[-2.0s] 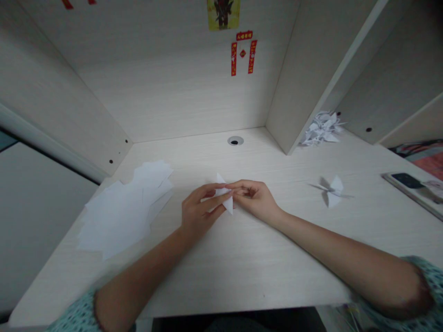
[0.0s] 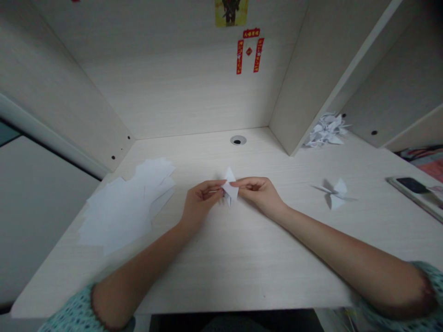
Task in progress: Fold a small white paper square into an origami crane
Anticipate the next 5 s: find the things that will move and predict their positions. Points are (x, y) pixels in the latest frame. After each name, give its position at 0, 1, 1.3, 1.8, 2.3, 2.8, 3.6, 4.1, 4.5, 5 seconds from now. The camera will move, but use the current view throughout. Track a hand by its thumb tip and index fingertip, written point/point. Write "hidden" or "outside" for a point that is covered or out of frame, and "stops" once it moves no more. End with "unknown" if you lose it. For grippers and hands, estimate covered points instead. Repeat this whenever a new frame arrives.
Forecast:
partly folded white origami paper: (230, 188) (228, 189) (230, 194) (231, 196) (230, 195) (230, 199) (232, 191) (232, 188) (234, 194) (232, 200)
left hand: (226, 192)/(225, 183) (228, 192)/(221, 178) (229, 192)/(229, 191) (229, 193)/(228, 199) (228, 189)/(225, 200) (226, 187)/(224, 198) (210, 174)/(214, 173) (230, 191)/(231, 197) (234, 196)/(234, 202) (237, 200)/(230, 214)
right hand: (234, 192)/(231, 185) (233, 187)/(232, 182) (233, 189)/(235, 184) (231, 192)/(236, 185) (229, 194)/(225, 192) (226, 198)/(228, 207) (232, 189)/(231, 198) (234, 187)/(231, 194) (233, 189)/(231, 192) (238, 181)/(237, 185)

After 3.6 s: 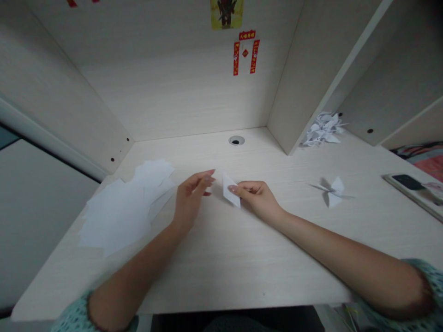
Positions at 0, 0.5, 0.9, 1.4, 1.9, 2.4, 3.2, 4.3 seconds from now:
partly folded white origami paper: (230, 191) (231, 189) (233, 194) (231, 200) (229, 197) (233, 181) stops
left hand: (208, 175)/(212, 173) (228, 191)/(230, 197) (233, 196)/(233, 202) (235, 200)/(229, 214) (233, 198)/(224, 210) (226, 191)/(226, 183) (223, 190)/(226, 184) (227, 193)/(228, 188)
right hand: (231, 190)/(230, 198) (232, 187)/(230, 194) (232, 189)/(230, 192) (237, 182)/(235, 185) (233, 186)/(229, 178) (241, 177)/(241, 169) (232, 192)/(229, 180) (233, 189)/(231, 187)

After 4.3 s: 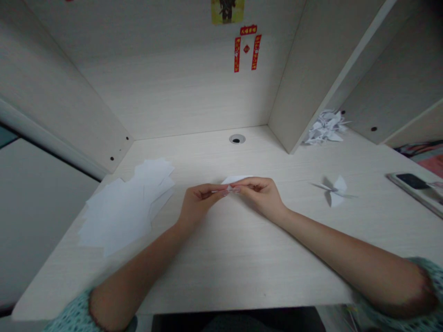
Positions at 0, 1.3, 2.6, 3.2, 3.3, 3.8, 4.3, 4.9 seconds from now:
left hand: (227, 192)/(228, 187) (220, 187)/(218, 183) (225, 189)/(220, 178) (225, 188)/(220, 177) (225, 188)/(221, 177) (225, 188)/(221, 178) (225, 188)/(216, 170) (227, 189)/(221, 175)
right hand: (233, 189)/(231, 187) (237, 180)/(236, 179) (233, 190)/(232, 182) (234, 187)/(232, 181) (234, 187)/(232, 181) (234, 186)/(234, 181) stops

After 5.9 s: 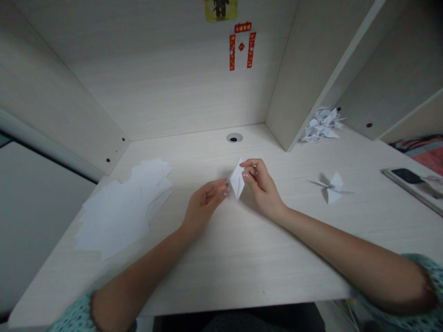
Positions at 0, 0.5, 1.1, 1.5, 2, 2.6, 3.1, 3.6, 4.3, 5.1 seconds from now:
partly folded white origami paper: (237, 180) (226, 186) (227, 184) (227, 185) (227, 186) (227, 187) (226, 186) (225, 186) (225, 183) (223, 182)
left hand: (229, 192)/(227, 182) (222, 186)/(217, 186) (223, 191)/(220, 179) (224, 191)/(220, 178) (224, 191)/(221, 180) (222, 192)/(222, 182) (221, 192)/(221, 185) (224, 192)/(224, 190) (221, 189)/(221, 186) (220, 189)/(218, 186)
right hand: (243, 174)/(243, 169) (228, 195)/(228, 182) (228, 193)/(224, 182) (229, 194)/(224, 180) (229, 194)/(224, 181) (228, 196)/(224, 182) (228, 196)/(224, 183) (228, 194)/(228, 188) (230, 190)/(230, 185) (231, 188)/(231, 181)

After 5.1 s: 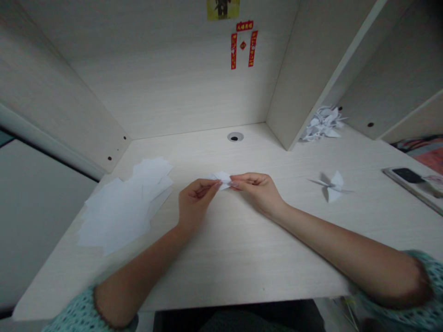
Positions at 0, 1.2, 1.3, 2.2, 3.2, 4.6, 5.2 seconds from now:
left hand: (220, 186)/(219, 184) (220, 184)/(218, 182) (220, 184)/(218, 183) (221, 184)/(200, 191) (218, 181)/(197, 188) (219, 188)/(221, 175) (222, 190)/(222, 185)
right hand: (232, 185)/(232, 179) (232, 184)/(231, 177) (232, 184)/(231, 177) (232, 184)/(230, 172) (233, 184)/(227, 170) (234, 188)/(227, 179) (231, 190)/(229, 182)

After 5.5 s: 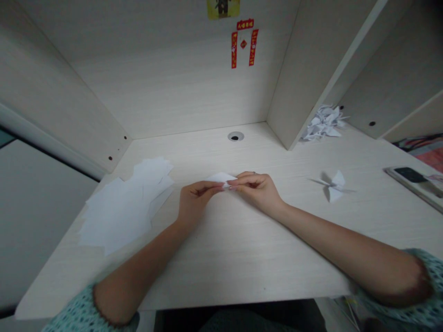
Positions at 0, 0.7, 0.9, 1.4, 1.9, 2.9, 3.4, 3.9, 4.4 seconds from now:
left hand: (222, 188)/(222, 186) (223, 186)/(222, 184) (222, 186)/(220, 183) (222, 185)/(220, 183) (221, 183)/(213, 179) (220, 181)/(200, 181) (215, 178)/(197, 180) (214, 182)/(203, 178) (225, 190)/(219, 178)
right hand: (231, 189)/(230, 183) (231, 183)/(230, 182) (231, 184)/(230, 178) (230, 184)/(229, 178) (231, 182)/(230, 176) (229, 186)/(228, 175) (230, 185)/(226, 173) (233, 180)/(225, 174) (233, 181)/(230, 177)

